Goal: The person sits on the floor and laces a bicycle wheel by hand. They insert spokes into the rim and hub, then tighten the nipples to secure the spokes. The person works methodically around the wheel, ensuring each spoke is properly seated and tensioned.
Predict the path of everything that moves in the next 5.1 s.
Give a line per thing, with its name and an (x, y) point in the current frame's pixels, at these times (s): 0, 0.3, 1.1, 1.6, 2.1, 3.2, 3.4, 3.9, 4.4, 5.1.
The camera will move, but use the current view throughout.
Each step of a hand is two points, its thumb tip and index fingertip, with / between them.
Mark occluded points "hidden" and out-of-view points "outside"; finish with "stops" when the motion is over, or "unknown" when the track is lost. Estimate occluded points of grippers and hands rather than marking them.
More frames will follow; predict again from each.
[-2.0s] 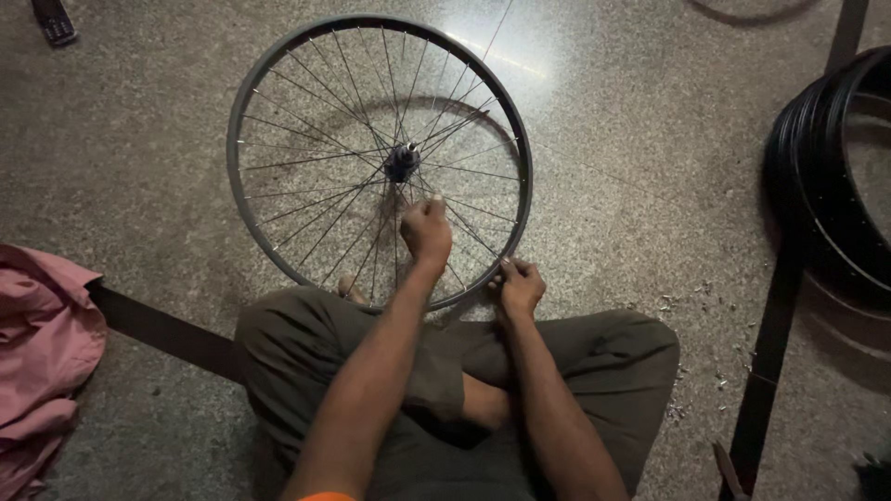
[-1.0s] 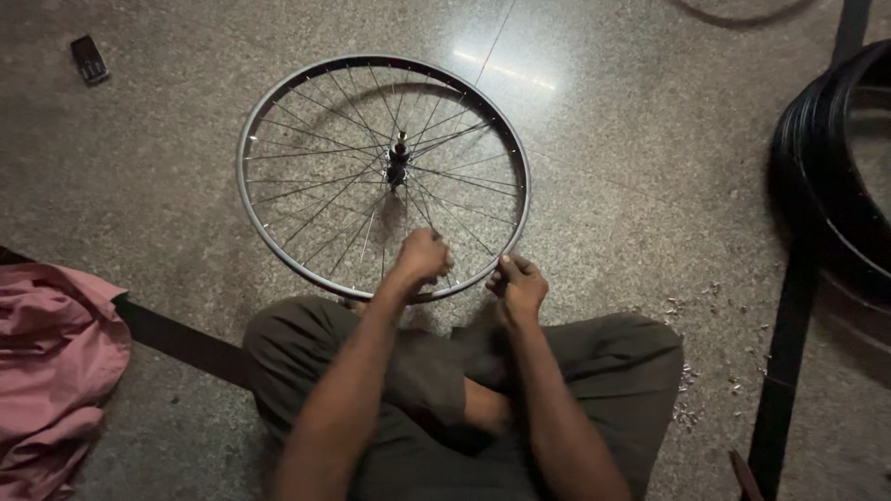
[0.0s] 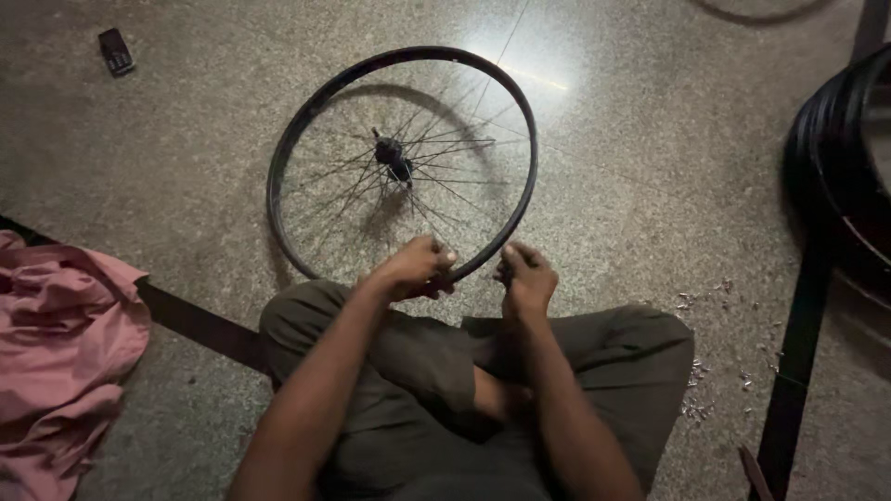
left hand: (454, 256)/(449, 263) (476, 244)/(467, 238) (482, 245)/(470, 241) (478, 236)/(463, 233) (495, 235)/(485, 240) (491, 230)/(482, 240) (492, 236)/(481, 241) (493, 241)/(483, 250) (485, 241)/(476, 242) (481, 245)/(471, 221)
right hand: (508, 250)/(509, 245) (496, 268)/(493, 260) (491, 270)/(491, 267) (492, 265)/(498, 258) (492, 255)/(495, 249) (713, 321)/(740, 317) (707, 351)/(728, 352) (692, 345)/(708, 344) (687, 360)/(701, 355) (686, 361)/(689, 353)

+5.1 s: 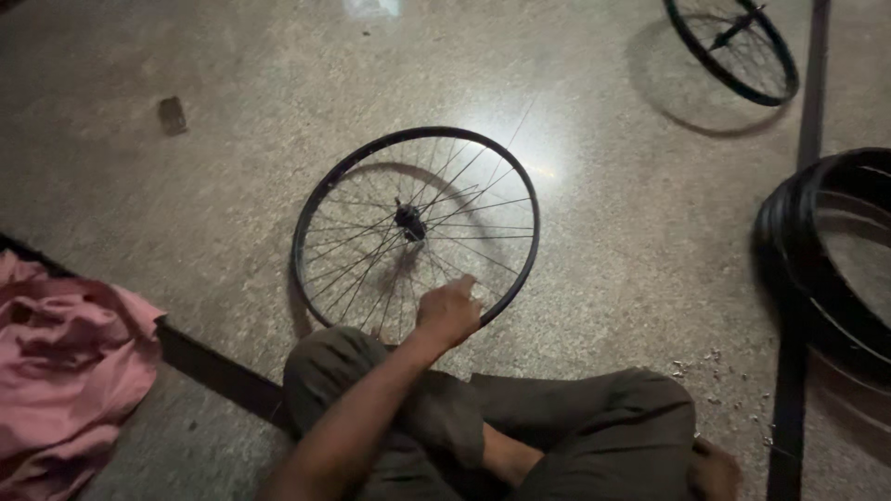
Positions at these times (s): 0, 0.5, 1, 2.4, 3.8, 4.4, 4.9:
black spoked bicycle wheel with silver rim edge: (414, 231) (411, 229) (409, 227) (421, 231) (452, 261) (433, 249) (454, 257)
left hand: (481, 306)/(472, 284) (489, 287)/(490, 285) (489, 289)/(483, 285) (500, 306)/(495, 319) (506, 351)/(496, 355) (480, 349)/(472, 351) (491, 365)/(485, 366)
right hand: (675, 433)/(679, 426) (713, 435)/(711, 430) (588, 339)/(589, 331) (502, 324)/(509, 319) (513, 363)/(516, 359) (549, 329)/(541, 325) (534, 290)/(533, 283)

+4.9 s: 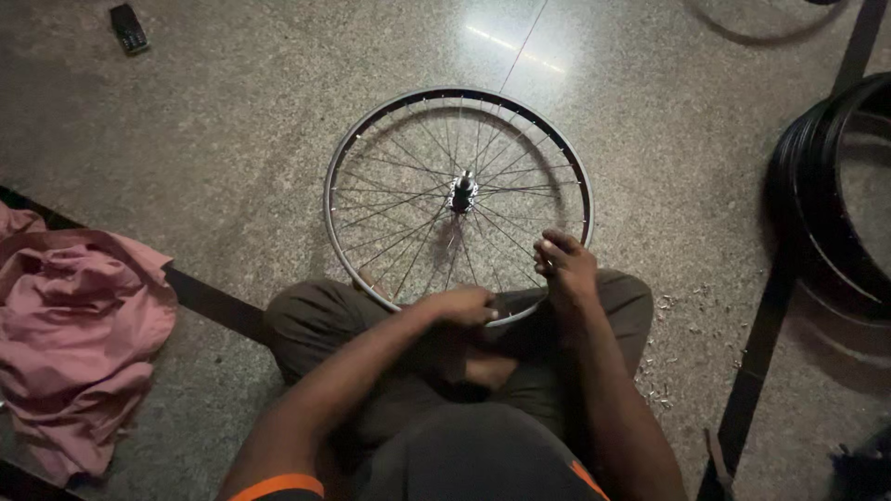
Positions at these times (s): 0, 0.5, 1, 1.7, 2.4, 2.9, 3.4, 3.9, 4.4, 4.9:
black spoked bicycle wheel with silver rim edge: (459, 202) (457, 210) (453, 216) (436, 202) (436, 223) (439, 229) (442, 219) (431, 188) (435, 181) (422, 176)
left hand: (495, 315)/(489, 314) (487, 326)/(474, 320) (487, 270)/(473, 275) (463, 197)/(470, 197) (462, 211)/(468, 222) (480, 317)/(466, 303) (487, 310)/(477, 312) (501, 282)/(491, 269) (509, 265)/(498, 253) (503, 258)/(492, 246)
right hand: (544, 243)/(544, 235) (532, 272)/(530, 274) (529, 276)/(526, 278) (529, 268)/(530, 264) (555, 296)/(553, 294) (546, 329)/(539, 320) (523, 350)/(521, 339) (514, 297)/(516, 291) (514, 290)/(517, 282) (508, 276)/(516, 271)

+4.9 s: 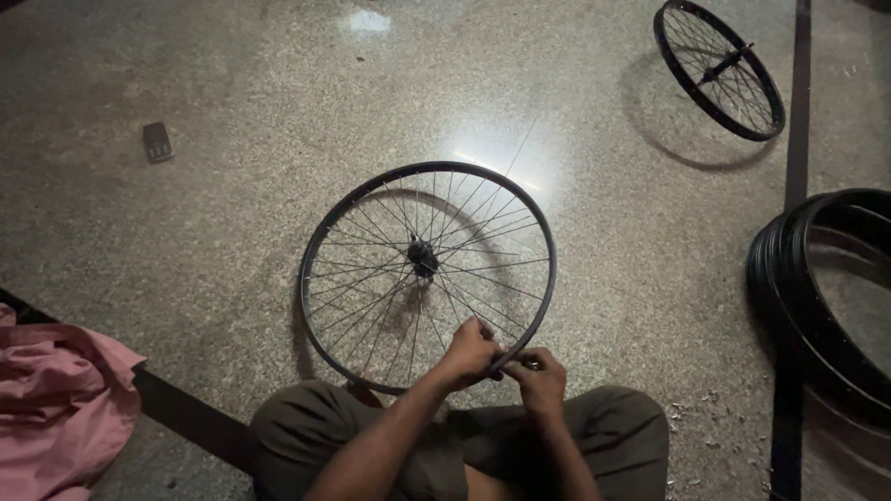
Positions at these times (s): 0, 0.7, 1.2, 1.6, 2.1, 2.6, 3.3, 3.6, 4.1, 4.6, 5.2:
left hand: (504, 346)/(491, 334) (498, 351)/(495, 350) (496, 345)/(495, 350) (495, 344)/(491, 349) (498, 351)/(496, 345) (498, 344)/(491, 356) (497, 353)/(493, 353) (495, 343)/(489, 351) (494, 356)/(486, 355) (479, 373)/(464, 378) (469, 371)/(460, 368)
right hand: (507, 364)/(515, 359) (505, 368)/(506, 360) (501, 365)/(504, 357) (501, 364)/(506, 356) (498, 366)/(503, 357) (495, 366)/(496, 359) (498, 365)/(504, 357) (546, 343)/(541, 342) (545, 342)/(544, 336) (530, 351)/(527, 343) (509, 356)/(509, 354)

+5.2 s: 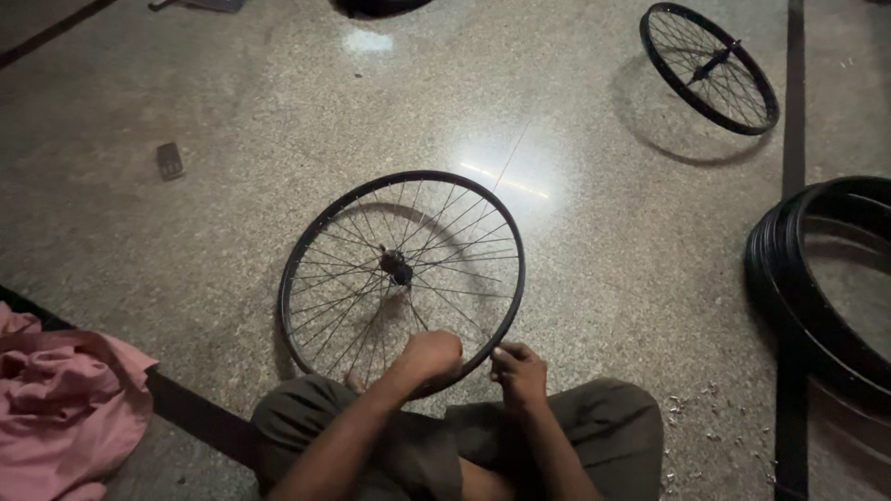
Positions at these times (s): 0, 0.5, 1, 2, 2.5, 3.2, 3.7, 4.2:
left hand: (455, 365)/(447, 363) (471, 342)/(458, 337) (471, 334)/(464, 347) (485, 332)/(480, 342) (486, 328)/(477, 335) (486, 329)/(479, 339) (486, 347)/(486, 340) (479, 349)/(480, 346)

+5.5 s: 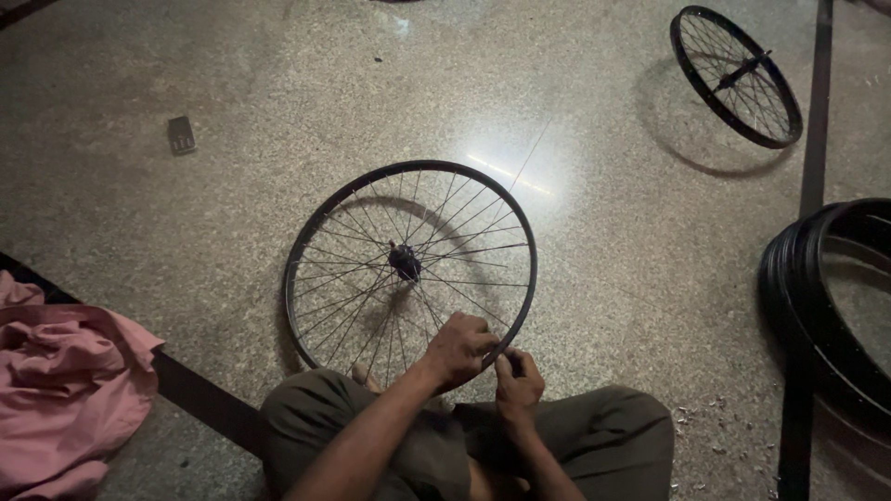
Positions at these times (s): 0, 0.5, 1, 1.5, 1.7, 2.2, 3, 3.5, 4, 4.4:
left hand: (498, 353)/(495, 348) (488, 339)/(483, 337) (491, 338)/(482, 341) (492, 333)/(483, 342) (488, 341)/(487, 345) (488, 342)/(485, 344) (489, 343)/(481, 345) (486, 334)/(478, 341) (485, 340)/(480, 341) (473, 371)/(468, 365)
right hand: (501, 357)/(503, 353) (497, 355)/(498, 349) (490, 357)/(495, 348) (490, 359)/(495, 352) (490, 356)/(494, 349) (489, 358)/(494, 350) (485, 357)/(491, 351) (486, 357)/(490, 346) (526, 347)/(516, 343) (540, 340)/(539, 332)

